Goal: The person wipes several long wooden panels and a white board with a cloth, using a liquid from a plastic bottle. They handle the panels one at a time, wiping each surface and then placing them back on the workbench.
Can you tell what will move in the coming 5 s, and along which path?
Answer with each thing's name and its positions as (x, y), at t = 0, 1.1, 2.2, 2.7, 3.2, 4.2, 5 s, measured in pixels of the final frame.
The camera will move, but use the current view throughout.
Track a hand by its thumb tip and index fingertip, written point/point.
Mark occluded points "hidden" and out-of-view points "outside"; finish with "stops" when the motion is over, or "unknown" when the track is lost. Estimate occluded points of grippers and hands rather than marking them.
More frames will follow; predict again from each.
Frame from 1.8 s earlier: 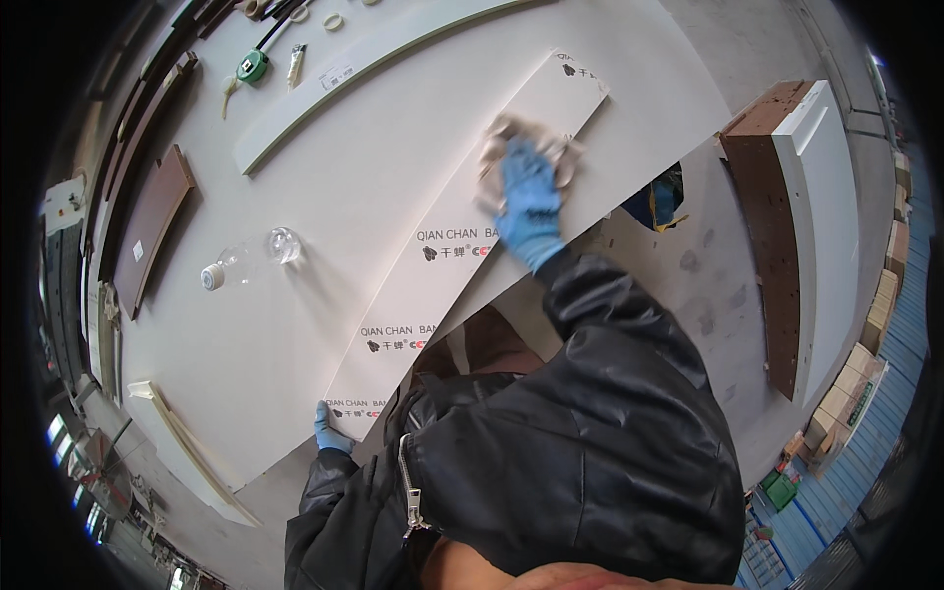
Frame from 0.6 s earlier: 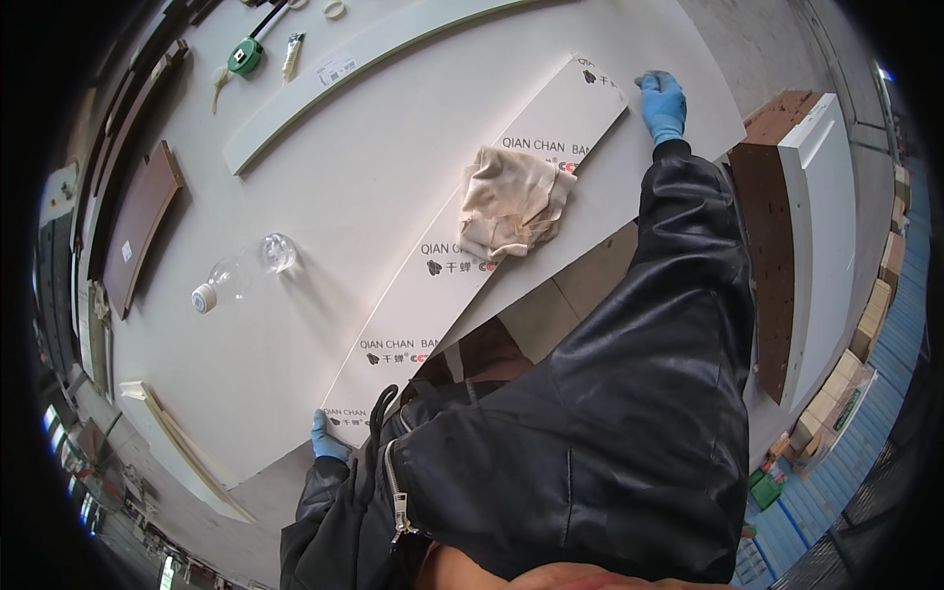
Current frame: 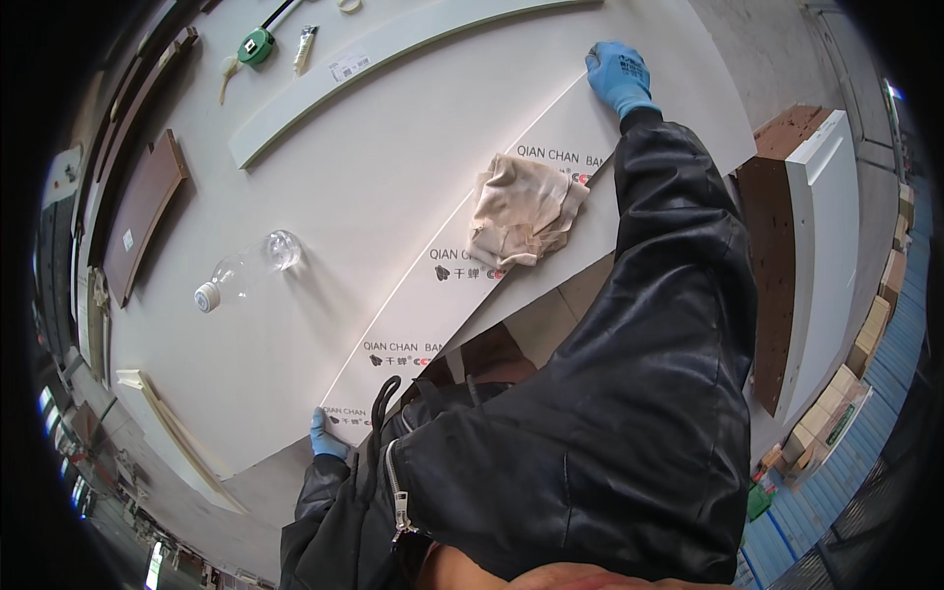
beige cloth rag: (525, 211) (523, 193) (429, 301) (354, 374) (345, 380) (355, 338) (352, 344)
long white board with printed logos: (466, 254) (465, 245) (456, 262) (415, 311) (398, 344) (423, 297) (405, 328)
left hand: (316, 409)/(335, 398) (312, 405)/(334, 395) (322, 396)/(336, 387) (293, 405)/(333, 375) (295, 403)/(330, 380) (368, 396)/(352, 373) (340, 378)/(321, 383)
right hand: (589, 55)/(597, 53) (479, 241)/(503, 193) (441, 348)/(422, 338) (351, 425)/(326, 417) (350, 425)/(322, 418) (335, 408)/(331, 408) (405, 440)/(404, 431)

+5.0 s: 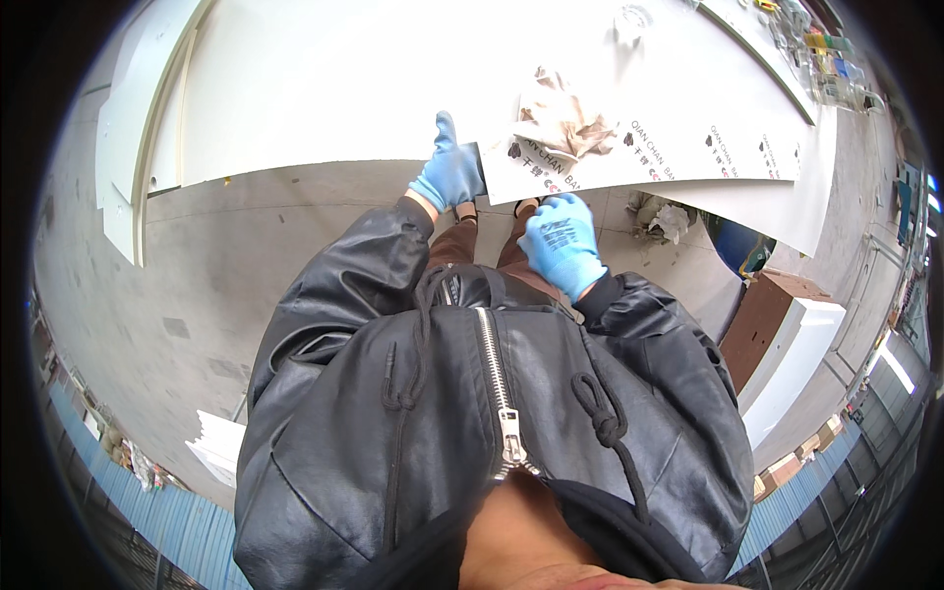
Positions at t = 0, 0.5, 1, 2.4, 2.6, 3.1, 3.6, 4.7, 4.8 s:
beige cloth rag: (562, 121) (561, 118) (508, 165) (518, 171) (556, 172) (583, 166) (568, 162) (706, 87) (706, 87)
long white board with printed logos: (646, 147) (645, 147) (646, 148) (645, 146) (647, 147) (648, 146) (645, 147) (707, 173) (734, 196)
left hand: (469, 147)/(494, 121) (454, 123)/(497, 149) (434, 119)/(499, 142) (428, 120)/(497, 145) (428, 117)/(515, 142) (433, 122)/(490, 141) (448, 137)/(498, 145) (497, 206)/(495, 183) (521, 224)/(525, 171)
right hand: (534, 244)/(537, 235) (516, 137)/(533, 101) (497, 202)/(482, 180) (522, 216)/(506, 196) (551, 215)/(535, 195) (561, 205)/(554, 177) (558, 202)/(550, 179) (741, 196)/(714, 156) (768, 220)/(746, 171)

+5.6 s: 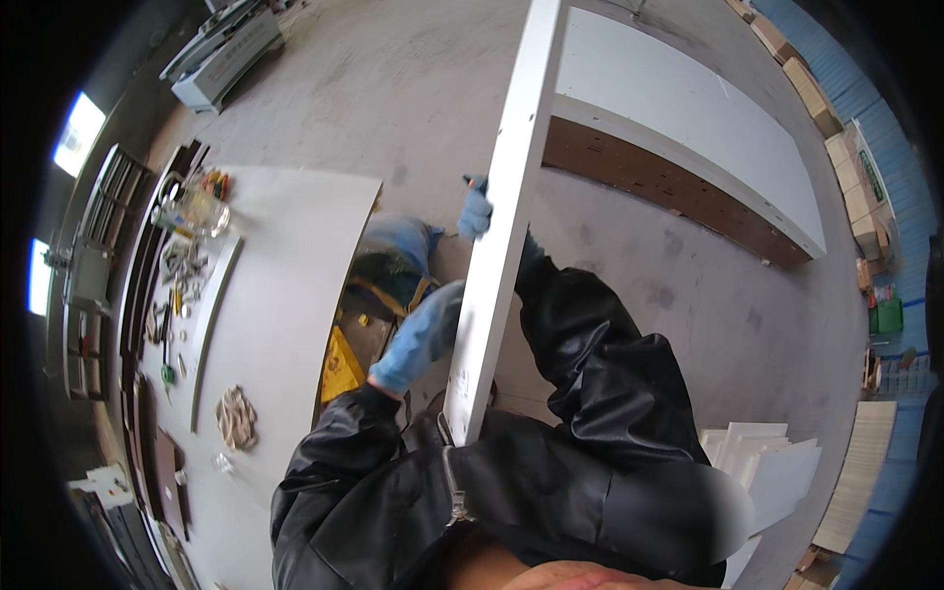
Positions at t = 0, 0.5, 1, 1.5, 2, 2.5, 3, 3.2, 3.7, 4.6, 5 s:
long white board with printed logos: (509, 199) (525, 61) (543, 40) (544, 36) (544, 50) (543, 58) (541, 62) (539, 63) (543, 63) (541, 26) (474, 3)
left hand: (441, 306)/(463, 295) (509, 111)/(513, 132) (531, 64)/(523, 80) (536, 52)/(528, 67) (535, 61)/(528, 74) (536, 66)/(525, 77) (534, 72)/(520, 84) (531, 78)/(520, 89) (533, 78)/(524, 88) (540, 35)/(538, 39) (501, 21)/(498, 25)
right hand: (499, 180)/(476, 185) (556, 97)/(529, 101) (535, 104)/(544, 114) (542, 86)/(540, 97) (539, 95)/(533, 103) (534, 101)/(527, 107) (536, 106)/(526, 114) (535, 109)/(527, 115) (536, 111)/(530, 117) (550, 99)/(543, 100) (552, 65)/(540, 73)

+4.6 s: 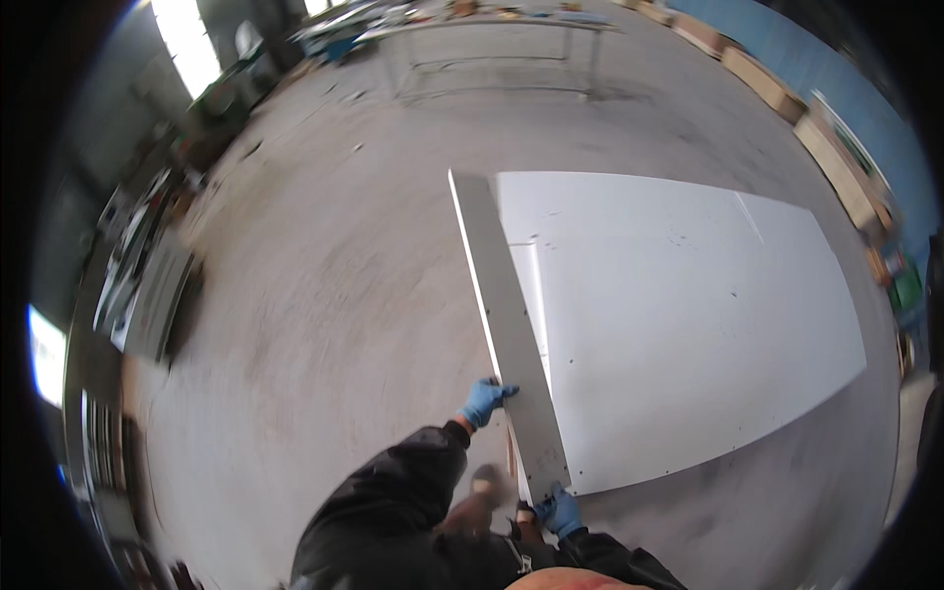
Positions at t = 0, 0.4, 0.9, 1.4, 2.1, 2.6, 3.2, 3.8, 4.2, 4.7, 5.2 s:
long white board with printed logos: (509, 336) (379, 360) (227, 476) (197, 550) outside outside outside outside stops
brown wooden strip with yellow sticker: hidden hidden hidden hidden outside outside outside outside hidden outside (364, 506)
left hand: (516, 386)/(513, 385) (440, 444)/(436, 432) (263, 494)/(264, 489) (203, 531)/(204, 530) outside outside outside outside unknown
right hand: (556, 482)/(545, 483) (549, 442)/(531, 442) (352, 426)/(354, 434) (228, 448)/(240, 461) (196, 536)/(210, 544) (197, 561)/(206, 561) (191, 585)/(182, 584) (178, 580)/(170, 582) (172, 588)/(158, 589) outside outside

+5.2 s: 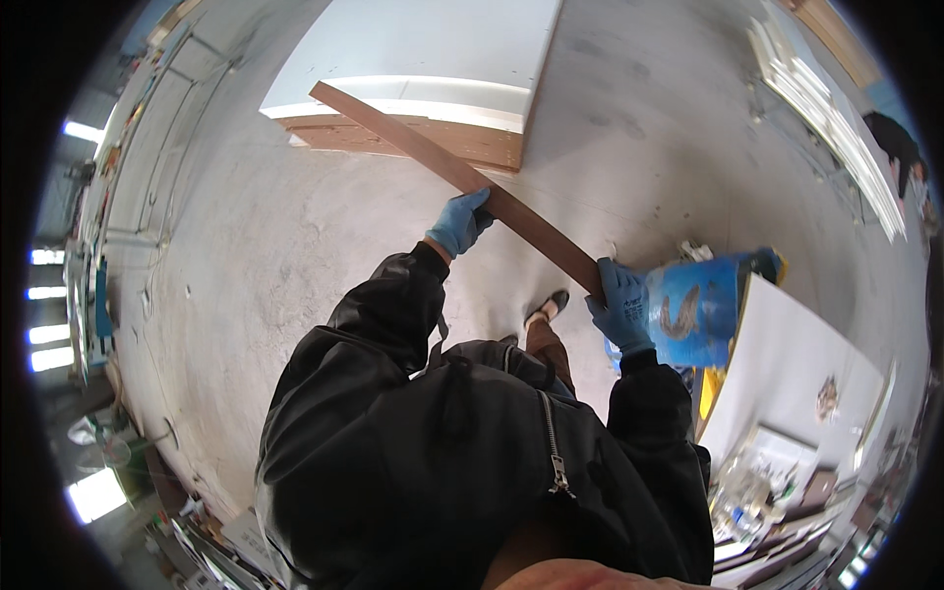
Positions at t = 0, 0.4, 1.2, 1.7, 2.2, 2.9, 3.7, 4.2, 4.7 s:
brown wooden strip with yellow sticker: (460, 174) (448, 118) (419, 113) (426, 120) (434, 125) (544, 60) (721, 495) (677, 555) (669, 510)
left hand: (483, 188)/(491, 191) (467, 126)/(471, 128) (440, 118)/(443, 120) (442, 120)/(447, 125) (435, 119)/(441, 124) (550, 64)/(551, 66) (679, 536)/(678, 525) (659, 567)/(659, 560) (662, 544)/(661, 537)
right hand: (591, 295)/(601, 261) (569, 179)/(568, 151) (523, 134)/(519, 112) (531, 131)/(533, 111) (541, 141)/(543, 143) (572, 169)/(610, 158) (569, 481)/(577, 507) (588, 540)/(581, 562) (500, 587)/outside

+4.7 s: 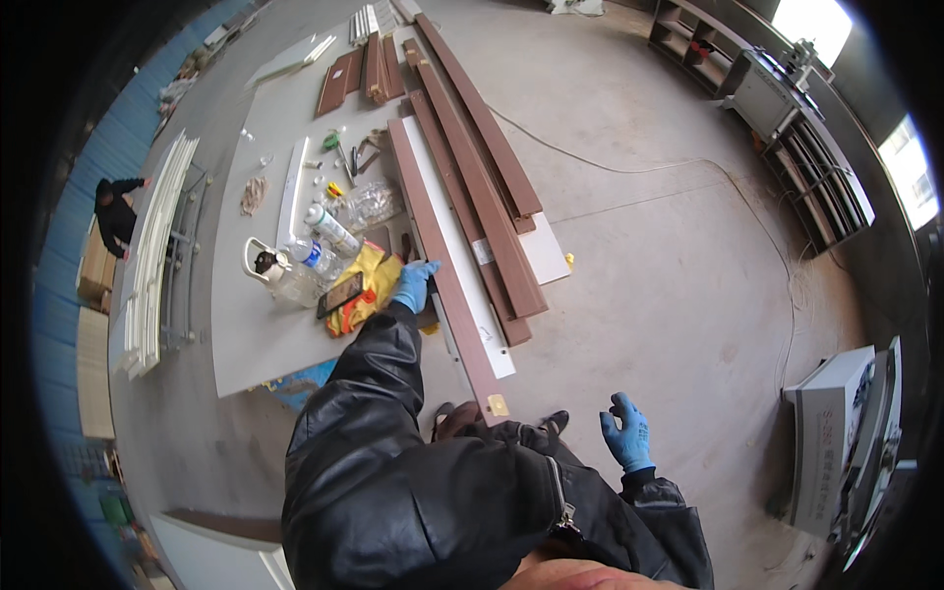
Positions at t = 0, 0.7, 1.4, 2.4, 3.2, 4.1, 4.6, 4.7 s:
brown wooden strip with yellow sticker: (437, 251) (414, 190) stops
brown wooden strip with drilled hole: hidden hidden hidden outside (401, 7) outside outside outside
left hand: (433, 261)/(436, 262) (435, 278)/(430, 294) (417, 223)/(402, 233) (437, 51)/(419, 48) (447, 50)/(437, 48) (439, 13)/(429, 18) (436, 25)/(439, 32) (441, 28)/(444, 36)
right hand: (602, 415)/(616, 394) (676, 319)/(678, 322) (609, 152)/(610, 156) (436, 25)/(436, 23) (403, 26)/(412, 22) outside outside/(400, 2) outside/(388, 2)

